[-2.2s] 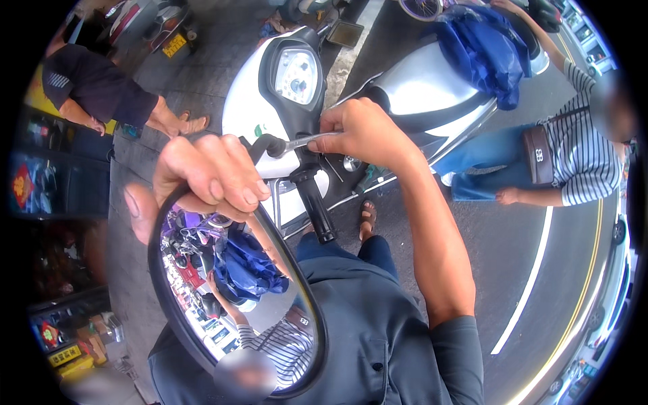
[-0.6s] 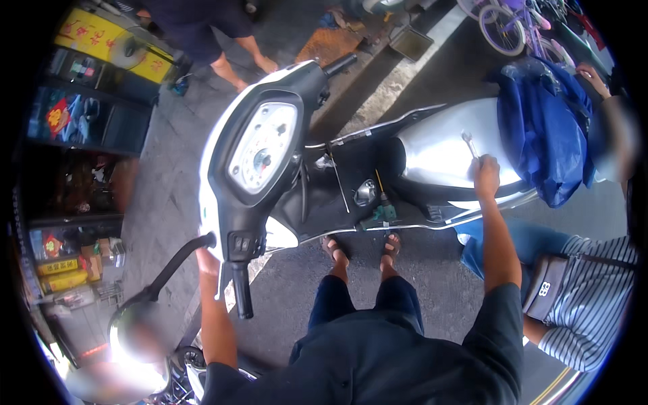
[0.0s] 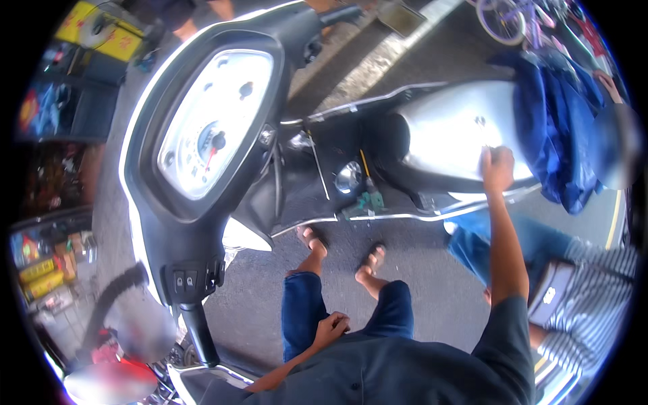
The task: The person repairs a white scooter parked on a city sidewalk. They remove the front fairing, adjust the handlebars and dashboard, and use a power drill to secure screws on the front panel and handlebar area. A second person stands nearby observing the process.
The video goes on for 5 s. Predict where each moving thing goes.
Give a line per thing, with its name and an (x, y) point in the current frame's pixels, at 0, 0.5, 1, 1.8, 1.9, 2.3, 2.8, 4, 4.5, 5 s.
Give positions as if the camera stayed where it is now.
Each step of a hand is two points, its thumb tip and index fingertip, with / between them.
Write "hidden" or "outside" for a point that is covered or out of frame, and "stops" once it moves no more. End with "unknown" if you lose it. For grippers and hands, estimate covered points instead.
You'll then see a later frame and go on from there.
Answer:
silver open-end wrench: (484, 140) (496, 135) (499, 127) (490, 145) stops
teal cordless drill with yellow bit: (369, 200) (369, 200) (369, 200) (369, 200) (369, 200) (376, 203) (406, 218) (406, 229) (409, 225) (420, 216)
small oval chrome mirror: (348, 177) (348, 177) (348, 177) (348, 177) (348, 177) (348, 177) (349, 171) (324, 167) stops
left hand: (347, 318)/(348, 318) (339, 220)/(339, 217) (255, 266)/(242, 259) (348, 238)/(347, 230) (360, 222)/(356, 210) (370, 221)/(368, 206) (351, 186)/(342, 160) (428, 195)/(430, 190) (412, 196)/(413, 195) (333, 219)/(335, 209)
right hand: (487, 148)/(496, 152) (506, 153)/(510, 151) (509, 146)/(517, 143) (386, 221)/(384, 213) (391, 223)/(388, 219) (368, 220)/(364, 212) (397, 226)/(397, 221) (399, 239)/(400, 230) (401, 234)/(401, 225) (410, 240)/(408, 217)

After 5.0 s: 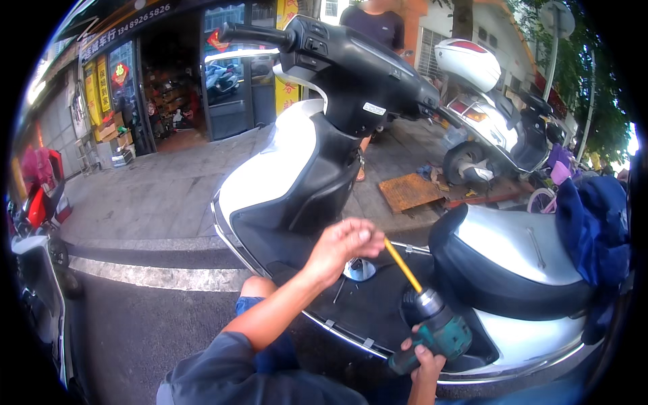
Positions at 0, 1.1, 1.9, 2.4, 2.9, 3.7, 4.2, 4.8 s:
teal cordless drill with yellow bit: (440, 334) (472, 277) (456, 99) (461, 93) (455, 86) (455, 85) (454, 84) (444, 97)
small dark screw: (385, 238) (370, 170) (317, 79) (320, 77) (321, 78) hidden hidden hidden
left hand: (365, 232)/(371, 230) (296, 161)/(301, 161) (290, 70)/(285, 59) (292, 70)/(287, 58) (300, 72)/(292, 59) (293, 71)/(289, 60) (295, 72)/(290, 63) (282, 74)/(278, 63)
right hand: (420, 349)/(428, 326) (447, 296)/(453, 266) (429, 122)/(427, 120) (431, 114)/(431, 111) (433, 113)/(433, 100) (433, 115)/(429, 102) (427, 113)/(425, 95) (421, 128)/(418, 104)

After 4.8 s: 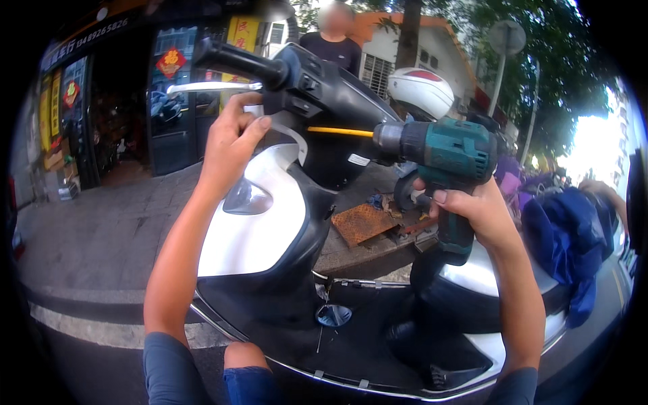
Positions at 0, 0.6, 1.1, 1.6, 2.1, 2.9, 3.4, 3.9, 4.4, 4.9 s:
teal cordless drill with yellow bit: (451, 157) (402, 365) (380, 399) (375, 395) (401, 401) outside outside (428, 379) (437, 338) (452, 310)
small dark screw: hidden hidden hidden hidden hidden hidden hidden (357, 319) (372, 266) (381, 228)
left hand: (268, 120)/(260, 104) (376, 372)/(372, 347) outside/(359, 394) (360, 388)/(353, 385) (345, 350)/(348, 348) (436, 381)/(438, 377) (435, 369)/(434, 369) (356, 320)/(361, 318) (366, 262)/(371, 261) (377, 225)/(383, 226)
right hand: (443, 199)/(431, 168) (393, 387)/(385, 367) outside outside outside/(391, 404) outside outside (419, 394)/(413, 378) (428, 355)/(425, 335) (441, 329)/(439, 305)

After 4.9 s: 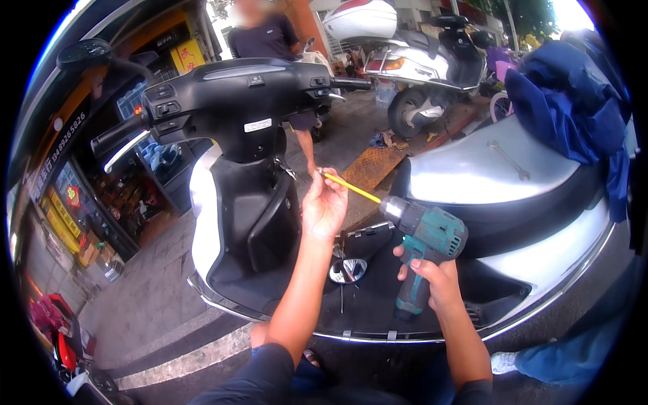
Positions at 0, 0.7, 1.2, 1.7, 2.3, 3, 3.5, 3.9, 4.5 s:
teal cordless drill with yellow bit: (429, 235) (392, 110) (388, 100) (383, 99) (382, 87) (381, 111) (384, 111) (388, 108) (407, 146)
small dark screw: (320, 172) (311, 110) hidden hidden hidden hidden hidden hidden hidden
left hand: (315, 171)/(320, 169) (269, 116)/(300, 108) (273, 111)/(305, 101) (280, 112)/(308, 99) (297, 106)/(317, 98) (297, 105)/(316, 97) (299, 104)/(317, 97) (301, 103)/(319, 95) (272, 121)/(283, 120)
right hand: (416, 262)/(413, 233) (382, 132)/(373, 130) (379, 123)/(372, 125) (377, 123)/(370, 115) (375, 104)/(376, 107) (371, 106)/(376, 112) (373, 111)/(379, 110) (377, 117)/(385, 99) (374, 124)/(383, 116)

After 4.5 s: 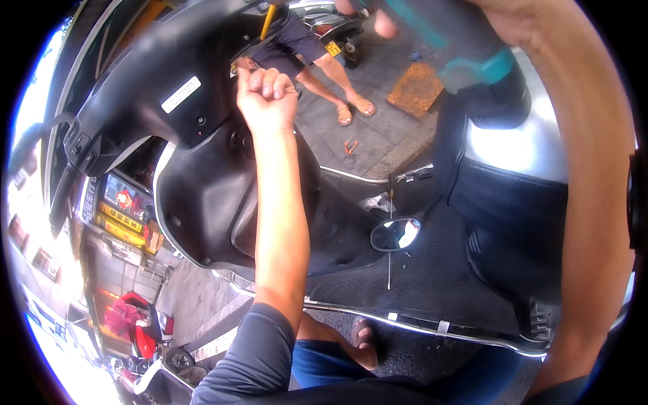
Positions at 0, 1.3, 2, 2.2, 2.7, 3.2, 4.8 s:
teal cordless drill with yellow bit: (446, 35) outside (391, 344) outside outside outside (180, 264)
scooter handlebar with dashboard: (162, 76) (162, 76) (162, 76) (157, 69) (163, 83) (129, 118) (129, 118)
left hand: (234, 67)/(244, 60) (152, 180)/(157, 175) (124, 235)/(130, 235) (95, 221)/(95, 241) (77, 339)/(112, 372) (152, 370)/(163, 382) (148, 184)/(145, 197)
right hand: outside outside (388, 362)/(372, 342) outside outside (167, 404)/(178, 402) (168, 244)/(187, 244)

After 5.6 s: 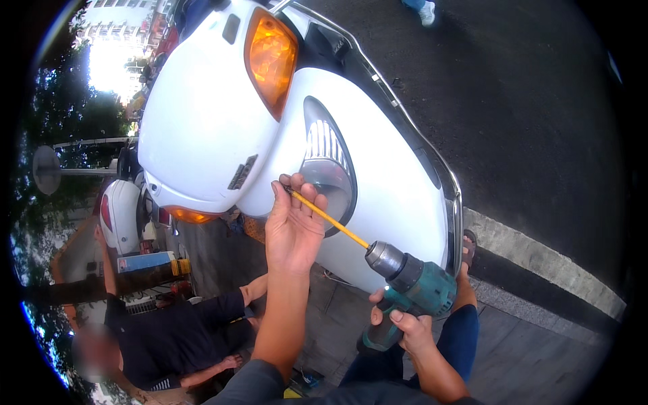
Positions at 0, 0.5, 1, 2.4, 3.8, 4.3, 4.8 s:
teal cordless drill with yellow bit: (415, 289) (371, 242) (301, 239) (274, 249) (274, 235) (351, 257) (437, 312)
scooter handlebar with dashboard: (213, 116) (213, 116) (213, 116) (213, 116) (213, 116) (213, 116) (215, 137)
small dark screw: (287, 188) (286, 103) (273, 98) hidden hidden hidden hidden
left hand: (272, 187)/(282, 181) (153, 199)/(169, 191) unknown
right hand: (393, 312)/(386, 283) (346, 266)/(349, 248) (288, 259)/(309, 218) (257, 254)/(272, 231) (268, 248)/(285, 225) (316, 268)/(328, 245) (435, 317)/(428, 294)

